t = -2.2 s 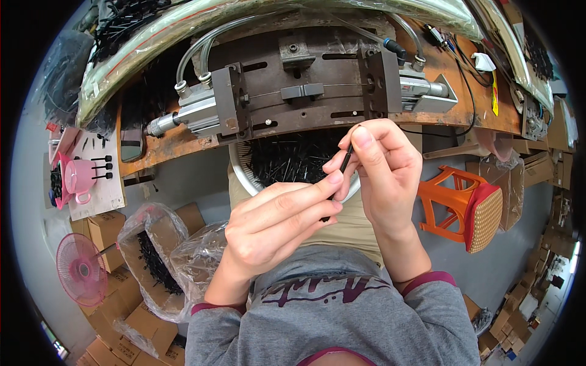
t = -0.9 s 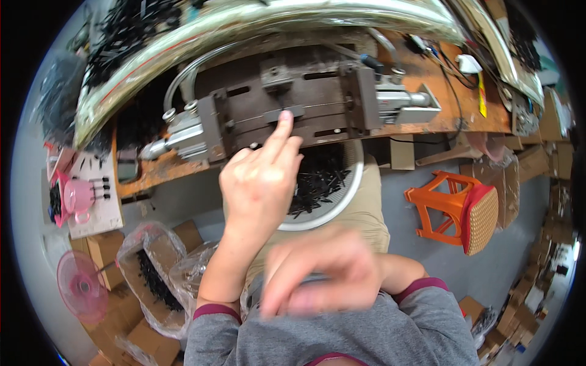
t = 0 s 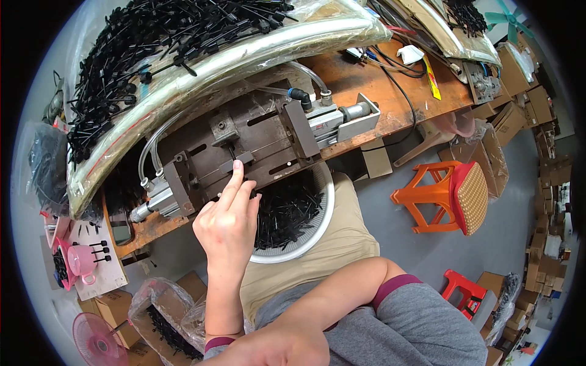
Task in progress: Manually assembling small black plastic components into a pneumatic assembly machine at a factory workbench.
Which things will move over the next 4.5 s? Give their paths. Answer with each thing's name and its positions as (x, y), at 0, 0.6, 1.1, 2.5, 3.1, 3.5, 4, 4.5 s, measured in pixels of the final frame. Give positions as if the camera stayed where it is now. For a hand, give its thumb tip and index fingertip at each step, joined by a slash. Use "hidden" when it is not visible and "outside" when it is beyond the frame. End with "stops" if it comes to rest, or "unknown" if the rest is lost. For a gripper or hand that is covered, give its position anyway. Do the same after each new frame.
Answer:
left hand: (253, 200)/(247, 189) (216, 351)/(204, 335) unknown
right hand: outside (362, 296)/(348, 291) (360, 339)/(337, 314) (324, 349)/(307, 317) (321, 346)/(305, 318) (319, 340)/(307, 311) (266, 65)/(268, 53) (211, 47)/(204, 37)

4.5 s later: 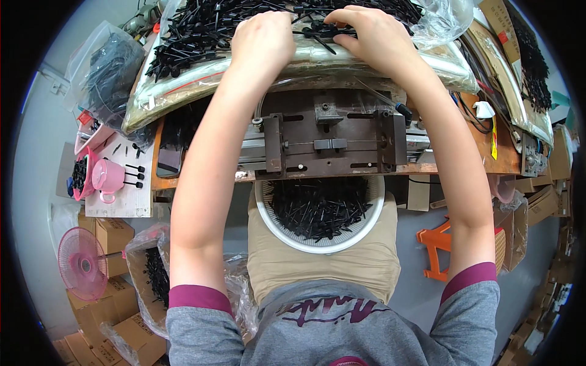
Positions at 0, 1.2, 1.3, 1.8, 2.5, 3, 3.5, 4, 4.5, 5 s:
black plastic applicator wand: hidden hidden hidden hidden (336, 166) (329, 137) (331, 143) hidden hidden hidden
black plastic applicator wand: hidden hidden hidden hidden (381, 162) (380, 168) (366, 185) (357, 207) (333, 165) (330, 137)
black plastic applicator wand: hidden hidden hidden hidden (401, 154) (403, 158) (388, 168) (372, 172) (395, 124) (399, 141)
left hand: (281, 30)/(287, 24) (331, 187)/(333, 172) (331, 184)/(333, 169) (336, 184)/(336, 170) (342, 203)/(341, 179) (332, 184)/(333, 170) (349, 204)/(355, 166) (349, 237)/(349, 213) (335, 203)/(335, 188) (334, 184)/(334, 170)
right hand: (342, 36)/(337, 24) outside outside (447, 10)/(447, 16) (409, 138)/(392, 109) (415, 152)/(405, 137) (404, 150)/(389, 143) (398, 141)/(373, 134) (430, 131)/(413, 114) (408, 163)/(406, 132)

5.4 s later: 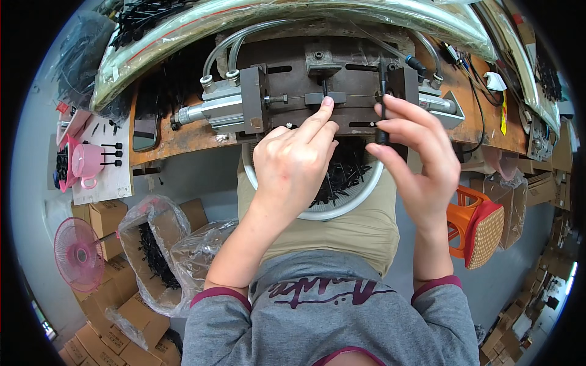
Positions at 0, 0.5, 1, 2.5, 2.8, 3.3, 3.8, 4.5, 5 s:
black plastic applicator wand: (382, 102) (326, 92) (326, 90) hidden hidden hidden hidden hidden hidden
black plastic applicator wand: hidden hidden hidden hidden outside (377, 77) (325, 91) (329, 104) hidden
black plastic applicator wand: hidden hidden hidden hidden hidden hidden hidden outside (327, 92)
left hand: (331, 145)/(331, 129) (337, 223)/(330, 190) (293, 126)/(291, 128) (329, 155)/(330, 137) (329, 147)/(329, 132) (332, 149)/(332, 131) outside (321, 14)/outside (329, 151)/(331, 135)
right hand: (378, 144)/(386, 123) (331, 149)/(332, 135) (335, 148)/(334, 128) outside (395, 21)/(389, 4) (374, 127)/(377, 104) (337, 150)/(334, 137) (409, 29)/(417, 17) outside

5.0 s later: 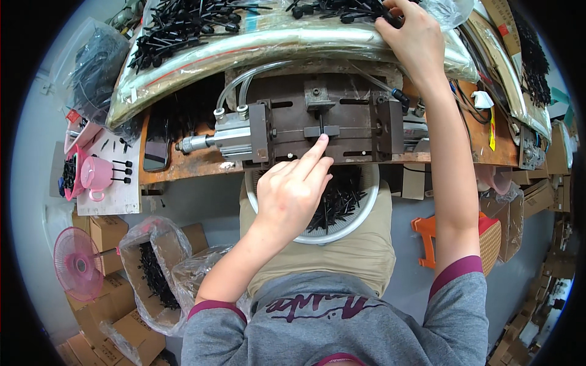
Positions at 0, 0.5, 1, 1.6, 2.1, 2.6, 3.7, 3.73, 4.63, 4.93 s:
black plastic applicator wand: (392, 16) (408, 19) (353, 92) (379, 122) (354, 140) (323, 130) hidden hidden hidden hidden
left hand: (325, 178)/(326, 164) (326, 175)/(325, 161) (352, 144)/(343, 115) (324, 177)/(325, 161) (325, 174)/(326, 159) (332, 229)/(328, 205) (329, 232)/(322, 228) (329, 231)/(322, 228) (331, 239)/(327, 219) (313, 201)/(311, 182)
right hand: (386, 19)/(392, 6) (401, 18)/(402, 11) (372, 111)/(368, 94) (379, 155)/(393, 143) (356, 181)/(358, 165) (335, 182)/(334, 166) (359, 12)/outside (356, 13)/outside outside outside

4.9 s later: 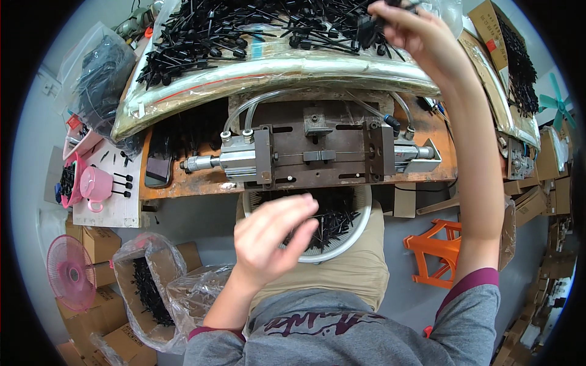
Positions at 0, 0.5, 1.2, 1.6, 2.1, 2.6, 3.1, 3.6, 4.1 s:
black plastic applicator wand: hidden (337, 178) (333, 195) (319, 152) (317, 149) (321, 167) hidden hidden hidden
black plastic applicator wand: hidden hidden (361, 157) (368, 163) (364, 178) (360, 206) (318, 150) (319, 151) hidden
black plastic applicator wand: hidden hidden (383, 137) (391, 148) (386, 158) (388, 166) (405, 170) (380, 183) (326, 188)
black plastic applicator wand: hidden hidden hidden hidden hidden hidden (389, 168) (375, 167) (348, 170)
left hand: (311, 220)/(310, 202) (326, 201)/(330, 169) (331, 233)/(332, 208) (321, 198)/(321, 185) (321, 195)/(321, 183) (339, 234)/(345, 207) (322, 198)/(321, 185) (331, 200)/(326, 183) (333, 222)/(333, 197)
right hand: (384, 18)/(377, 14) (352, 156)/(337, 157) (388, 138)/(383, 128) (395, 158)/(398, 142) (398, 162)/(396, 147) (395, 165)/(390, 154) (393, 179)/(408, 174) (371, 202)/(371, 192) (345, 210)/(345, 190)

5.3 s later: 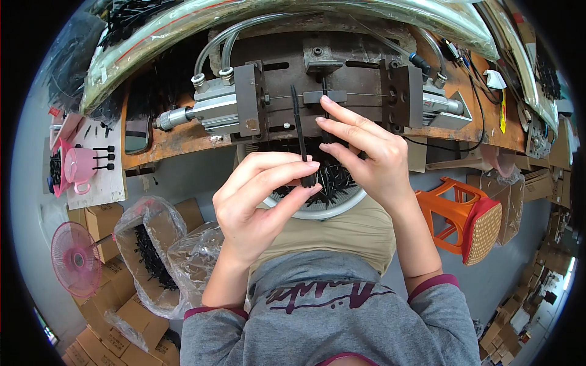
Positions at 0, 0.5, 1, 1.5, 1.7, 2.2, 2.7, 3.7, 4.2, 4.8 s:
black plastic applicator wand: (301, 137) (322, 154) (244, 184) (107, 228) (84, 216) (105, 178) (96, 185) stops
left hand: (310, 188)/(311, 163) (314, 211)/(318, 193) (258, 225)/(247, 214) (133, 224)/(103, 214) (95, 206)/(90, 200) (111, 174)/(107, 173) (99, 193)/(84, 192) (200, 197)/(149, 186) (193, 234)/(159, 186) (247, 171)/(235, 141)
right hand: (327, 146)/(324, 122) (327, 134)/(318, 109) unknown

